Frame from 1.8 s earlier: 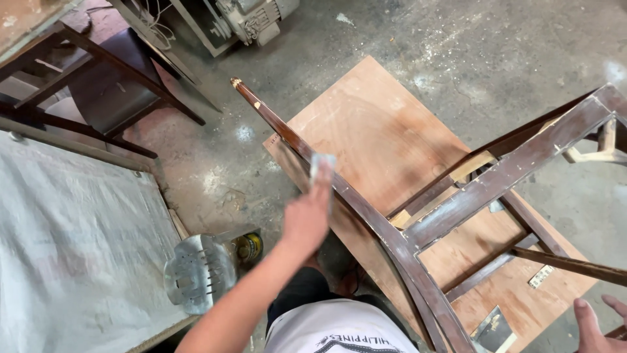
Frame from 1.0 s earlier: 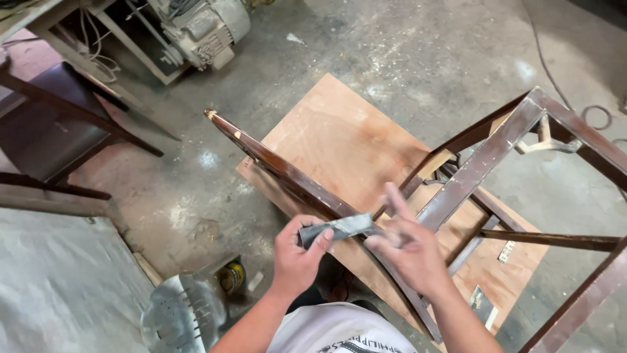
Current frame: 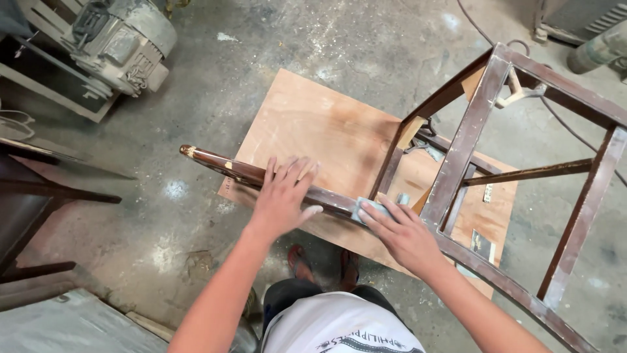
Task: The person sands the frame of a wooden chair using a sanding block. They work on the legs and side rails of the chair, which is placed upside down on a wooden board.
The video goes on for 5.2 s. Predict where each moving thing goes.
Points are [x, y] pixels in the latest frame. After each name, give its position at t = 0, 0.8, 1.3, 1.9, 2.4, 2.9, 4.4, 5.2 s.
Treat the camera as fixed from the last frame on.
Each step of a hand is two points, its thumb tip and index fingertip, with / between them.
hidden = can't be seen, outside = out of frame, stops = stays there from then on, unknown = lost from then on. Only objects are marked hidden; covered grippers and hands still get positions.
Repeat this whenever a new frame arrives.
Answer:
folded grey sandpaper: [378, 210] [375, 212] [349, 206] [381, 219] [400, 216] [393, 214] [383, 210] [428, 212]
left hand: [318, 209]/[315, 173] [314, 200]/[313, 175] [312, 197]/[313, 175] [316, 200]/[314, 175] [316, 201]/[316, 169] [314, 205]/[313, 163] [311, 208]/[317, 161] [305, 209]/[303, 164]
right hand: [377, 231]/[360, 214] [368, 235]/[348, 213] [349, 233]/[332, 210] [369, 241]/[350, 219] [383, 229]/[371, 206] [380, 223]/[365, 202] [387, 229]/[382, 215] [437, 215]/[423, 195]

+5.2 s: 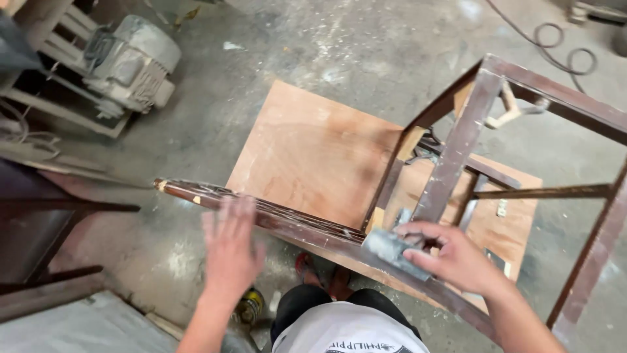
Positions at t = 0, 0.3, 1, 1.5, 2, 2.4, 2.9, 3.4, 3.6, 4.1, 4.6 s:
folded grey sandpaper: [397, 252] [383, 283] [205, 198] [216, 200] [208, 199] [211, 201] [166, 187] [165, 182] [178, 190] [176, 189] [155, 183]
left hand: [268, 246]/[262, 202] [363, 293]/[379, 253] [215, 245]/[231, 200] [219, 253]/[242, 207] [217, 221]/[222, 194] [212, 211]/[209, 191] [184, 203]/[182, 180] [174, 216]/[176, 177] [172, 217]/[180, 180] [176, 217]/[176, 181] [167, 215]/[167, 178]
right hand: [406, 256]/[393, 232] [378, 286]/[365, 269] [382, 189]/[390, 166] [383, 188]/[390, 165] [383, 189]/[390, 165] [383, 187]/[391, 165] stops

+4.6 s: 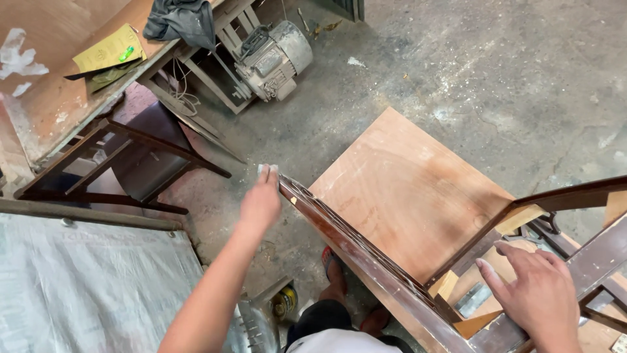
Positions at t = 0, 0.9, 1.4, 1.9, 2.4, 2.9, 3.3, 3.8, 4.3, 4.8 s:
folded grey sandpaper: [267, 174] [273, 172] [280, 174] [308, 201] [324, 220] [282, 180] [270, 173] [262, 166] [279, 176] [284, 181]
left hand: [266, 203]/[277, 172] [272, 205]/[281, 171] [273, 196]/[283, 171] [281, 220]/[304, 192] [308, 228]/[315, 209] [271, 188]/[278, 169] stops
right hand: [483, 265]/[501, 247] [484, 263]/[501, 245] [486, 261]/[503, 244] [485, 262]/[502, 241] [323, 229]/[333, 233] [278, 195]/[276, 177] [268, 188]/[265, 175] [260, 181]/[258, 170] [284, 197]/[274, 173] [293, 202]/[281, 176]

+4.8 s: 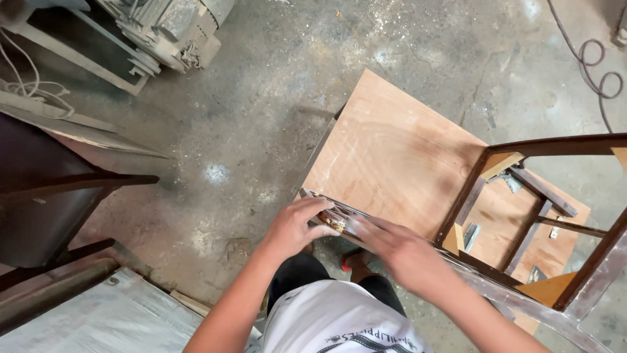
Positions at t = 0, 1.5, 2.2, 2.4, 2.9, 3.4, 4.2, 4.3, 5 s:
folded grey sandpaper: [360, 227] [337, 217] [331, 213] [361, 232] [340, 218] [341, 216] [351, 232] [353, 234] [363, 230]
left hand: [336, 233]/[334, 208] [323, 219]/[324, 212] [325, 220]/[327, 210] [326, 221]/[328, 210] [326, 219]/[328, 210] [322, 219]/[325, 210] [323, 222]/[325, 213] [325, 223]/[325, 212] [332, 223]/[327, 210]
right hand: [384, 251]/[357, 223] [350, 257]/[326, 225] [345, 252]/[323, 225] [357, 263]/[342, 236] [346, 256]/[332, 229] [365, 250]/[333, 224] [353, 264]/[338, 230] [357, 265]/[339, 233] [356, 259]/[346, 229]

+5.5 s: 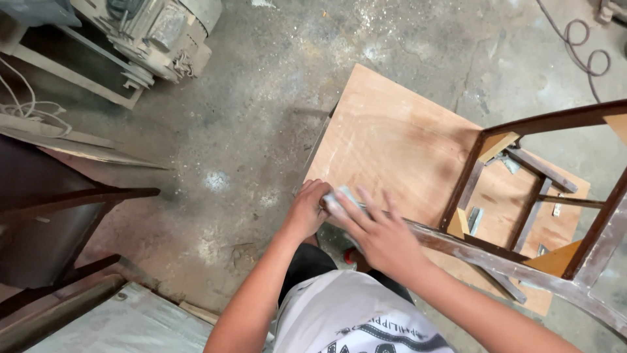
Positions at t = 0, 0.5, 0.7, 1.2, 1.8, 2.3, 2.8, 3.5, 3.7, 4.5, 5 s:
folded grey sandpaper: [340, 201] [327, 191] [435, 184] [444, 210] [379, 221] [352, 220] [353, 228] [362, 227] [349, 223] [362, 228] [352, 227]
left hand: [330, 210]/[328, 201] [328, 210]/[326, 195] [335, 226]/[338, 189] [343, 228]/[335, 198] [322, 185]/[330, 197] [320, 188]/[328, 204] [320, 192]/[330, 205] [320, 192]/[330, 205] [321, 193]/[332, 205] [323, 193]/[327, 210] [323, 192]/[331, 206]
right hand: [355, 235]/[334, 210] [342, 217]/[333, 189] [426, 196]/[428, 182] [438, 208]/[443, 205] [389, 239]/[371, 219] [362, 244]/[348, 223] [362, 249]/[346, 228] [376, 246]/[345, 231] [370, 246]/[340, 233] [368, 250]/[350, 231] [368, 240]/[348, 227]

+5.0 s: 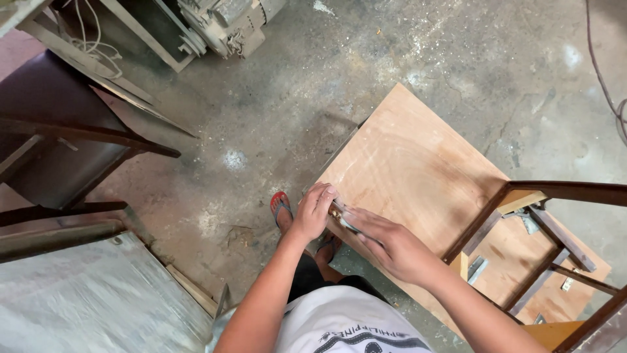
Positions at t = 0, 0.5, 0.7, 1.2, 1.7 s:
left hand: [332, 186]/[336, 203] [331, 186]/[338, 203] [333, 185]/[336, 197] [330, 186]/[331, 189] [333, 187]/[333, 189]

